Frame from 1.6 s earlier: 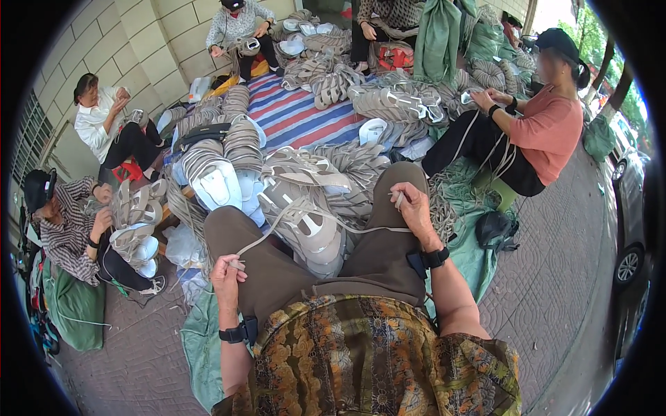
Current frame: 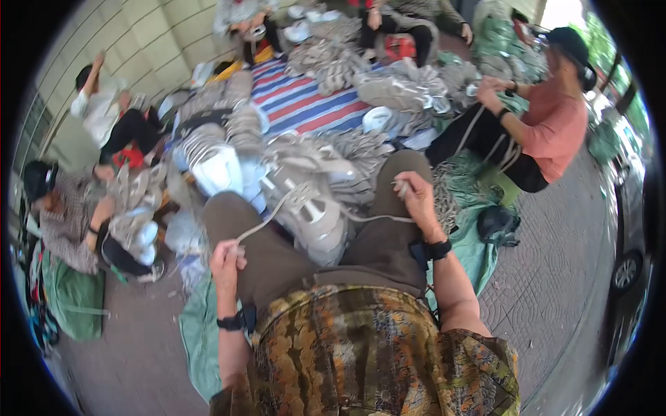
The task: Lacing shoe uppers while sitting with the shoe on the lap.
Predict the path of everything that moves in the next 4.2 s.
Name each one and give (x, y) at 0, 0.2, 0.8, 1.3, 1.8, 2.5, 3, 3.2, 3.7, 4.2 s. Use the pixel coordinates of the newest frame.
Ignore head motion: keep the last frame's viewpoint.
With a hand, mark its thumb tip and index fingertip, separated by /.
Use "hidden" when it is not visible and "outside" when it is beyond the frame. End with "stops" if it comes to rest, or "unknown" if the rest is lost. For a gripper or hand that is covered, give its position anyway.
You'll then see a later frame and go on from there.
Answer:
grey and white Reebok shoe upper: (310, 211) (310, 211) (310, 211) (301, 200) stops
left hand: (235, 247)/(237, 242) (240, 237)/(243, 233) (269, 191)/(273, 186) (274, 194)/(276, 189) (276, 195)/(277, 191) (277, 195)/(277, 191) stops
right hand: (404, 186)/(399, 181) (405, 181)/(400, 177) (315, 176)/(314, 176) (315, 167)/(312, 164) stops

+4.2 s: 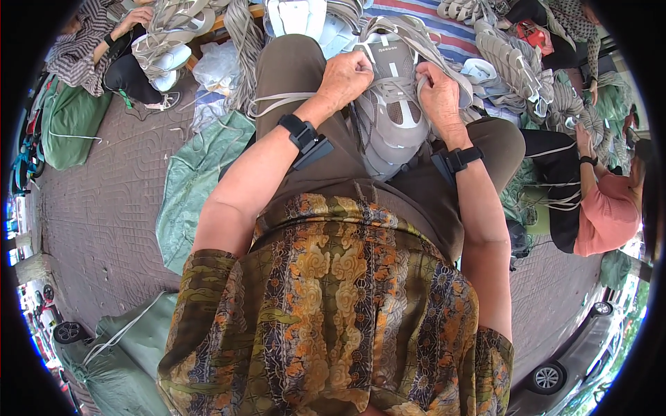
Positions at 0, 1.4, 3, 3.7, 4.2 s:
grey and white Reebok shoe upper: (394, 97) (404, 113) (409, 118) (400, 122) (394, 130)
flat grey shoelace: (394, 88) (402, 115) (410, 113) (401, 113) (394, 117)
left hand: (369, 71)/(368, 71) (387, 60)/(386, 59) (385, 95)/(390, 89) (388, 91)/(384, 91) (392, 101)/(391, 102)
right hand: (422, 75)/(419, 68) (434, 61)/(423, 51) (446, 103)/(443, 100) (422, 102)/(420, 96) (402, 87)/(403, 84)

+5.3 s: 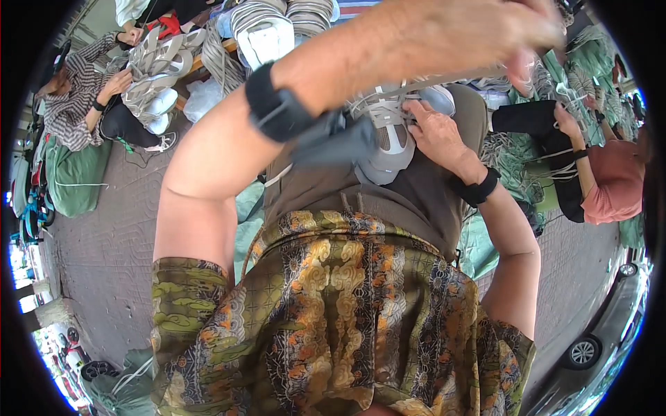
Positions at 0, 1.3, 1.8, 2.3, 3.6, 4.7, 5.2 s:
grey and white Reebok shoe upper: (388, 130) (377, 117) (378, 117) (378, 117) (379, 118) (382, 116) (384, 116)
left hand: (536, 46)/(533, 34) (322, 99)/(321, 106) (283, 120)/(284, 126) (267, 134)/(268, 141) (365, 113)/(355, 106) (341, 105)/(345, 106) (362, 105)/(370, 91)
right hand: (414, 126)/(412, 112) (420, 111)/(423, 106) (428, 88)/(424, 79) (412, 84)/(405, 89) (400, 125)/(399, 121) (442, 88)/(436, 101) (553, 110)/(541, 115)

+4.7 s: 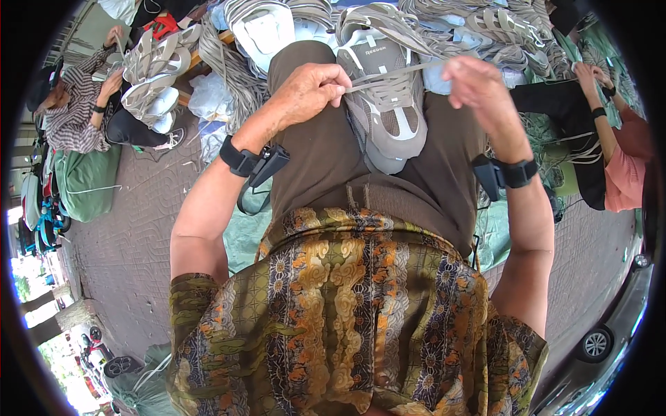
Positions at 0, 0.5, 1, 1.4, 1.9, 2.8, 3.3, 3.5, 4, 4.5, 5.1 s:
flat grey shoelace: (387, 87) (396, 88) (387, 86) (381, 96) (381, 96) (381, 96) (381, 96) (381, 96) (381, 96) (375, 96) (375, 98)
grey shoe upper with pale blue lining: (416, 44) (416, 44) (416, 44) (435, 38) (414, 23) (430, 37) stops
left hand: (341, 91)/(346, 91) (364, 89)/(372, 73) (360, 59)/(363, 48) (370, 41)/(349, 33) (365, 59)/(348, 44) (370, 42)/(368, 33) (400, 59)/(391, 44) (399, 56)/(399, 47) (375, 48)/(374, 25) (346, 99)/(341, 86) (363, 92)/(364, 84)
right hand: (453, 66)/(447, 81) (578, 93)/(566, 98) (533, 114)/(527, 112) (442, 69)/(432, 58) (421, 27)/(414, 24) (415, 47)/(413, 48) (412, 46)/(403, 43) (412, 47)/(403, 40) (426, 61)/(421, 53) (422, 93)/(422, 89) (408, 91)/(406, 84)

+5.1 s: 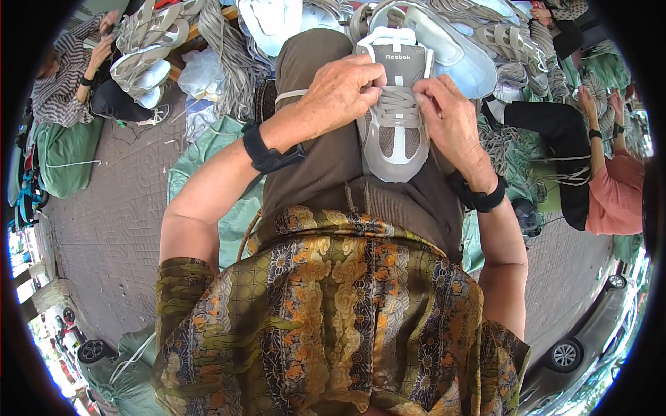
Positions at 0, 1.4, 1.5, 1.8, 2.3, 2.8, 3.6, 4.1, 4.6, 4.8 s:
flat grey shoelace: (396, 103) (391, 98) (391, 98) (388, 96) (385, 94) (390, 94) (397, 95) (391, 88) (385, 187) (385, 220)
left hand: (376, 92)/(377, 84) (366, 86)/(367, 77) (368, 85)/(368, 76) (348, 74)/(352, 68) (319, 74)/(315, 73) (240, 95)/(236, 86) (188, 100)/(187, 94) (96, 128)/(98, 119) (291, 21)/outside (403, 31)/outside
right hand: (421, 98)/(420, 90) (423, 88)/(430, 90) (424, 87)/(429, 89) (421, 98)/(424, 93) (419, 91)/(419, 95) (491, 105)/(499, 97) (546, 156)/(541, 162) (493, 111)/(483, 103) (287, 22)/(261, 20) (390, 36)/(374, 43)

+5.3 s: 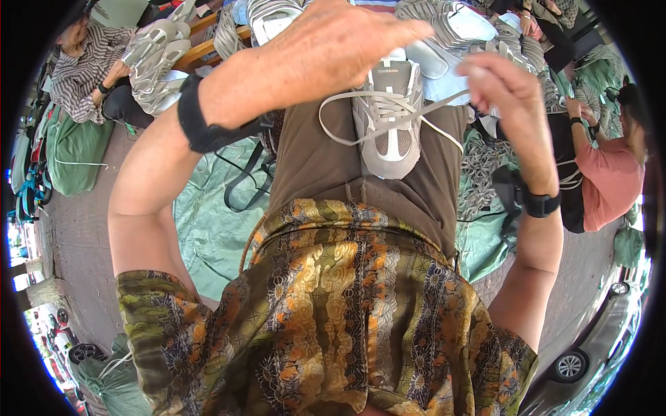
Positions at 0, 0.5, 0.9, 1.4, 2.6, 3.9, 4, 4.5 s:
left hand: (377, 48)/(424, 32) (391, 66)/(382, 59) (396, 69)/(384, 61) (400, 66)/(387, 64) (400, 67)/(391, 63) (406, 68)/(406, 61) (406, 69)/(405, 61) (376, 73)/(375, 69)
right hand: (477, 71)/(462, 67) (490, 101)/(488, 95) (413, 96)/(408, 91) (408, 98)/(407, 93) (409, 97)/(410, 92) (410, 99)/(408, 99) (408, 99)/(407, 99) (406, 96)/(406, 94)

